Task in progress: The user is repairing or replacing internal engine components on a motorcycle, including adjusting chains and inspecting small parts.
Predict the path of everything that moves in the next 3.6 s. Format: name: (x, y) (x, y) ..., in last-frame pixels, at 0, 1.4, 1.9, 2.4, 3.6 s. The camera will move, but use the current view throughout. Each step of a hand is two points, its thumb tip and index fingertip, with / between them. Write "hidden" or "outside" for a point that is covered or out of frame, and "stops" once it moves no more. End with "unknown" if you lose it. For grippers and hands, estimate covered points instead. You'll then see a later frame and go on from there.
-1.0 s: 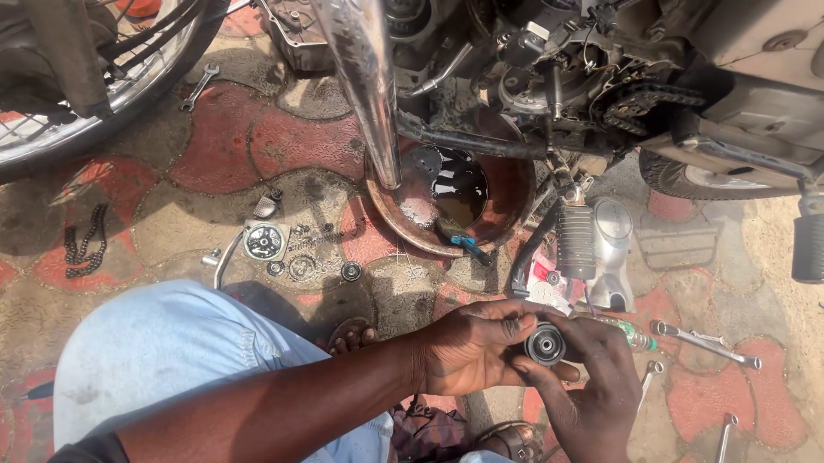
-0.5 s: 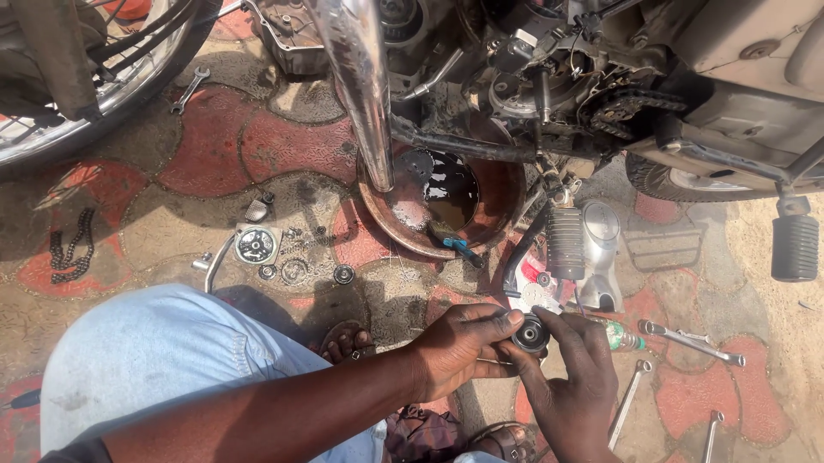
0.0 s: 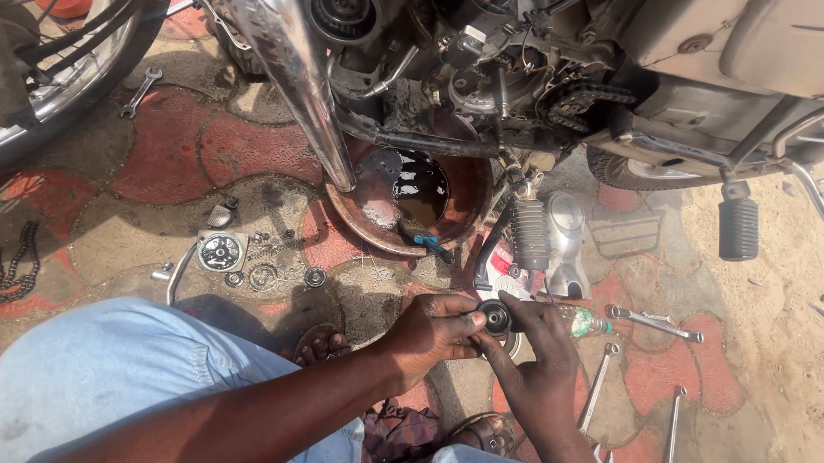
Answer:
round black chain roller: (493, 318) (497, 321) (490, 316) (466, 276) (465, 236)
dark maroon rag: (402, 430) (402, 430) hidden hidden (405, 382)
left hand: (480, 315)/(490, 320) (480, 295)/(494, 312) (483, 290)/(491, 299) (461, 271)/(468, 257) (465, 237)/(486, 220)
right hand: (478, 341)/(505, 295) (478, 340)/(509, 301) (512, 344)/(504, 322) unknown

